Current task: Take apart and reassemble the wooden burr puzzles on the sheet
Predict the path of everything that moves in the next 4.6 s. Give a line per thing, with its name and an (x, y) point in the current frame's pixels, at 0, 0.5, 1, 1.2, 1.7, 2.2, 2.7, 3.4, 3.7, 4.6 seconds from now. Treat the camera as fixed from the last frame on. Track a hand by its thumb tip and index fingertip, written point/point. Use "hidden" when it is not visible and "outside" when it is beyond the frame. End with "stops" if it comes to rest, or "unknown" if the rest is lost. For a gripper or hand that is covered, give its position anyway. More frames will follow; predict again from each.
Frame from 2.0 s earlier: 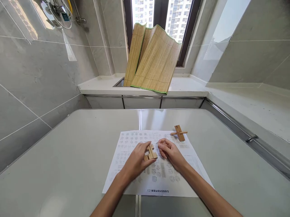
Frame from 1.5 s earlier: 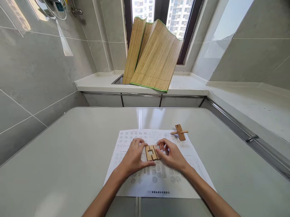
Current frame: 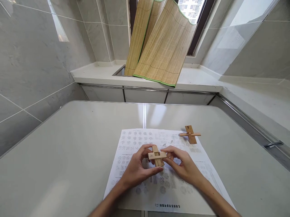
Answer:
light wooden burr puzzle: (157, 156) (158, 156) (157, 154) (153, 152) (148, 147) (147, 147) (155, 151) (157, 154) (157, 156) (158, 158)
left hand: (163, 170)/(157, 148) (165, 173)/(160, 150) (163, 170)/(158, 150) (160, 163)/(152, 145) (156, 157)/(148, 141) (155, 156)/(146, 139) (161, 163)/(153, 144) (161, 167)/(156, 147) (162, 168)/(157, 148) (166, 173)/(160, 149)
right hand: (164, 158)/(160, 153) (165, 157)/(161, 153) (163, 156)/(161, 150) (163, 156)/(162, 153) (161, 161)/(158, 154) (169, 145)/(165, 152) (170, 146)/(165, 152) (163, 158)/(164, 156) (163, 160)/(163, 156) (167, 154)/(162, 152)

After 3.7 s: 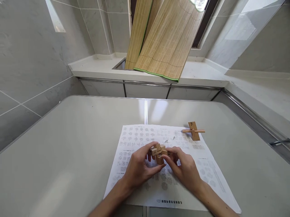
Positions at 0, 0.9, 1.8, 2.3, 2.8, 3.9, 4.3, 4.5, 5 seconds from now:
light wooden burr puzzle: (159, 153) (160, 154) (171, 136) (181, 132) (182, 131) (180, 129) stops
left hand: (163, 165)/(159, 144) (167, 170)/(162, 146) (161, 159)/(158, 140) (159, 155)/(159, 150) (159, 155)/(159, 152) (159, 153)/(159, 153) (158, 153)/(159, 154) (158, 152)/(159, 154) (154, 149)/(155, 150)
right hand: (164, 156)/(165, 153) (169, 151)/(164, 148) (177, 136)/(178, 148) (183, 131)/(182, 140) (183, 132)/(184, 145) (178, 140)/(177, 137) (180, 140)/(179, 144) (179, 138)/(181, 146) (179, 135)/(183, 144)

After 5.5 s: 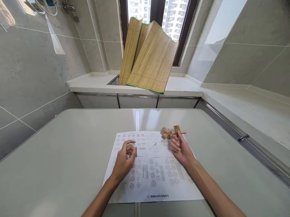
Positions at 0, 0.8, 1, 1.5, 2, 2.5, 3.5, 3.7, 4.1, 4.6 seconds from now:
brown slotted wooden puzzle slat: (179, 133) (180, 132) (163, 146) (151, 159) (150, 157) (150, 158) (148, 153) (149, 152) (150, 152) (154, 147)
brown notched wooden puzzle slat: hidden hidden (164, 138) (149, 152) (150, 151) (151, 153) (151, 148) (150, 147) (151, 149) (131, 137)
brown notched wooden puzzle slat: (177, 130) (182, 130) (163, 145) (150, 158) (146, 157) (145, 157) (145, 149) (145, 148) (147, 145) (150, 143)
left hand: (137, 147)/(136, 145) (143, 158)/(146, 152) (149, 160)/(146, 148) (156, 171)/(149, 145) (156, 171)/(147, 145) (159, 175)/(147, 145) (149, 161)/(148, 149) (148, 157)/(147, 152) (147, 152)/(147, 154) (128, 141)/(128, 140)
right hand: (177, 130)/(173, 138) (172, 135)/(168, 140) (159, 149)/(158, 155) (149, 163)/(152, 170) (155, 152)/(159, 164) (154, 153)/(153, 161) (153, 153)/(153, 163) (153, 154)/(154, 163) (155, 152)/(157, 161) (156, 148)/(156, 155)

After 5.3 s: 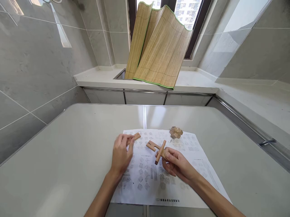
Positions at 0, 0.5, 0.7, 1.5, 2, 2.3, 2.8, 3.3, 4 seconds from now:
brown slotted wooden puzzle slat: (160, 152) (163, 158) (165, 159) (164, 158) (167, 157) (172, 152) (163, 155) (158, 160) (137, 143)
brown notched wooden puzzle slat: (155, 148) (156, 155) (158, 155) (156, 154) (157, 153) (147, 143) (152, 153) (153, 155) (135, 139)
left hand: (134, 139)/(135, 139) (151, 147)/(152, 151) (152, 147)/(153, 151) (150, 147)/(152, 150) (151, 147)/(151, 149) (143, 141)/(143, 144) (150, 153)/(148, 155) (158, 165)/(158, 152) (139, 144)/(132, 134)
right hand: (165, 154)/(168, 161) (163, 158)/(161, 152) (165, 155)/(166, 152) (165, 158)/(162, 150) (166, 155)/(162, 148) (170, 149)/(167, 142) (165, 153)/(164, 146) (163, 155)/(160, 149) (162, 157)/(157, 150)

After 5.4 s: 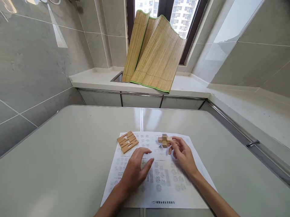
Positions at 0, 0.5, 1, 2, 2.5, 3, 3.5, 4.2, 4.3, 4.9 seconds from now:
light wooden burr puzzle: (165, 141) (150, 156) (151, 153) (155, 167) (157, 172) (155, 162) (152, 152) (151, 155) stops
left hand: (152, 159)/(152, 154) (152, 158)/(153, 149) (155, 159)/(153, 147) (162, 176)/(158, 158) (162, 182)/(161, 161) (159, 175)/(152, 153) (151, 162)/(145, 149) (150, 161)/(146, 148) (151, 162)/(147, 149) (153, 163)/(149, 148)
right hand: (172, 141)/(170, 140) (159, 158)/(156, 156) (157, 159)/(157, 155) (159, 159)/(159, 166) (160, 162)/(160, 169) (164, 152)/(168, 162) (170, 142)/(170, 150) (160, 158)/(162, 157) (159, 159)/(162, 158) (158, 159)/(159, 156)

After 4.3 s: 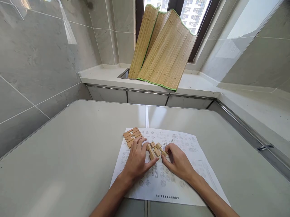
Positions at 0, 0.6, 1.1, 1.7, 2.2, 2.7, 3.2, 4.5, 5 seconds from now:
light wooden burr puzzle: (155, 150) (155, 150) (155, 150) (154, 152) (150, 155) (118, 156) (122, 155) (122, 155) (127, 155)
left hand: (156, 157)/(152, 144) (158, 158)/(154, 144) (157, 157)/(151, 138) (158, 159)/(154, 142) (154, 162)/(151, 143) (125, 159)/(116, 144) (129, 157)/(118, 143) (126, 161)/(118, 150) (130, 143)/(124, 134)
right hand: (164, 155)/(167, 154) (163, 155)/(164, 152) (163, 154)/(162, 149) (163, 155)/(159, 151) (165, 149)/(163, 148) (164, 150)/(164, 150) (164, 151)/(163, 151) (163, 153)/(162, 153) (164, 152)/(162, 153)

